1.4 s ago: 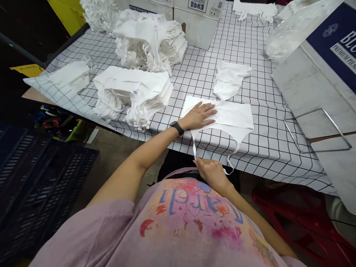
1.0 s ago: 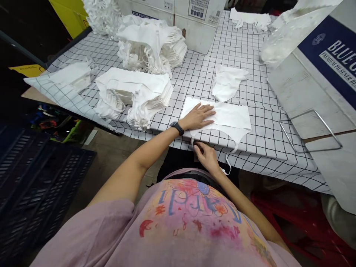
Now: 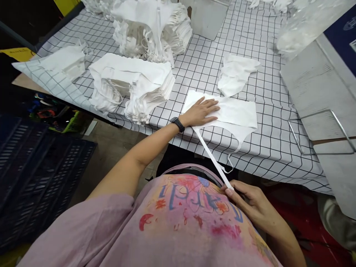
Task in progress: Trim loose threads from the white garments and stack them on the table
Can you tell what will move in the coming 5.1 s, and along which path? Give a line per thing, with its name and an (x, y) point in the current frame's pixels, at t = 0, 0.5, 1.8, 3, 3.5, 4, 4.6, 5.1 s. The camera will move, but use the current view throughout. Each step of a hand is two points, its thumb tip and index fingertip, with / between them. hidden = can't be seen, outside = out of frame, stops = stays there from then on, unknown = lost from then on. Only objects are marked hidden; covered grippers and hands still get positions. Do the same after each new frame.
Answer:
white strappy camisole top: (224, 114) (225, 113) (223, 111) (225, 107) (224, 107) (224, 108) (221, 110) (217, 111)
left hand: (218, 119)/(221, 110) (218, 119)/(221, 109) (202, 113)/(201, 117) (207, 113)/(204, 116) (205, 112)/(204, 116) (204, 115)/(203, 118) (193, 120)/(202, 113) (239, 139)/(250, 137)
right hand: (226, 190)/(220, 192) (261, 185)/(248, 179) (207, 119)/(208, 129) (206, 111)/(205, 120) (207, 111)/(207, 120) (209, 112)/(207, 117) (240, 136)/(236, 141) (234, 151)/(230, 152)

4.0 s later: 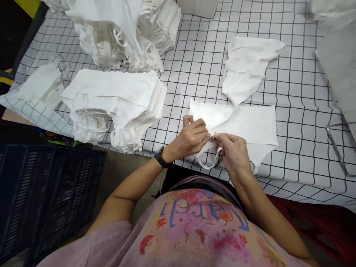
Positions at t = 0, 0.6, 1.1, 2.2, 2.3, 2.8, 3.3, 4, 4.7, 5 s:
white strappy camisole top: (234, 126) (230, 128) (224, 126) (225, 129) (231, 130) (234, 126) (236, 124) (233, 121) (230, 123) (230, 123)
left hand: (207, 136)/(207, 138) (194, 142)/(205, 133) (255, 165)/(272, 160) (256, 176)/(274, 161) (258, 178)/(274, 161) (238, 144)/(238, 142) (242, 138)/(239, 139) (248, 138)/(243, 140) (246, 140)/(237, 145) (240, 140)/(240, 142)
right hand: (213, 134)/(211, 139) (258, 166)/(252, 166) (248, 176)/(243, 173) unknown

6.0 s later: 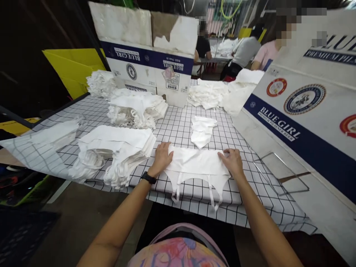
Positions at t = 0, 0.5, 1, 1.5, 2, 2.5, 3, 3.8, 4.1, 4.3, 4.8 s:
white strappy camisole top: (197, 165) (197, 163) (203, 158) (206, 133) (206, 121) (203, 127) (191, 163) (188, 179) (190, 176) (191, 177) (199, 178)
left hand: (171, 151)/(171, 143) (169, 148)/(171, 149) (167, 144)/(171, 143) (161, 119)/(166, 119) (157, 102)/(161, 101) (152, 110)/(152, 102) (154, 146)/(156, 144) (174, 173)/(173, 163) (189, 164)/(186, 156) (182, 160)/(182, 163) (188, 181)/(182, 174)
right hand: (221, 152)/(224, 153) (228, 153)/(227, 151) (236, 149)/(234, 146) (249, 124)/(252, 116) (256, 110)/(259, 103) (251, 118)/(258, 114) (233, 153)/(234, 149) (204, 164)/(204, 162) (204, 162)/(203, 156) (205, 163)/(204, 157) (214, 163)/(215, 158)

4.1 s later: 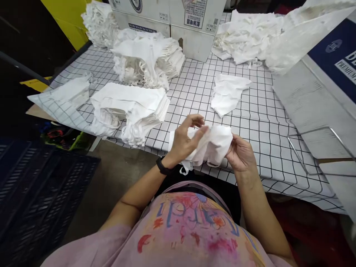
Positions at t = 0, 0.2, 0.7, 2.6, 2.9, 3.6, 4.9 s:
white strappy camisole top: (208, 145) (208, 145) (218, 147) (242, 155) (125, 163) (130, 103) (131, 99)
left hand: (211, 131)/(207, 122) (202, 125)/(201, 129) (204, 149)/(198, 142) (209, 184)/(213, 185) outside (95, 79)/(95, 80) (135, 104)/(140, 102)
right hand: (226, 131)/(226, 125) (226, 133)/(226, 126) (242, 132)/(244, 127) unknown

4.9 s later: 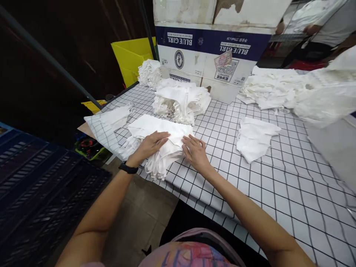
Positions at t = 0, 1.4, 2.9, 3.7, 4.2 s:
white strappy camisole top: (255, 138) (269, 174) (249, 185) (240, 179) (246, 182)
left hand: (167, 139)/(170, 136) (246, 162)/(249, 163) (234, 196)/(237, 193) (210, 172)/(210, 174) (229, 174)/(227, 168)
right hand: (182, 145)/(178, 141) (331, 182)/(326, 177) (266, 224)/(259, 218) (301, 199)/(302, 199) (282, 189)/(282, 182)

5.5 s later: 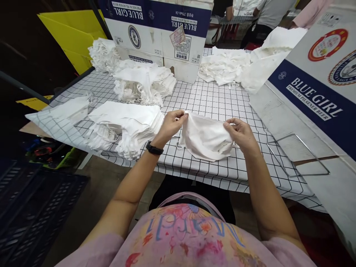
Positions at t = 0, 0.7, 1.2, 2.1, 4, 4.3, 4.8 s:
white strappy camisole top: (207, 137) (208, 140) (211, 140) (218, 131) (233, 136) (210, 133) (209, 135)
left hand: (188, 115)/(187, 121) (193, 133)/(198, 135) (190, 134)/(192, 136) (187, 121)/(184, 125) (170, 107)/(172, 97) (179, 117)/(183, 113) (186, 150)/(190, 151)
right hand: (223, 123)/(225, 125) (223, 138)/(223, 124) (230, 136)/(230, 128) (255, 120)/(254, 117) unknown

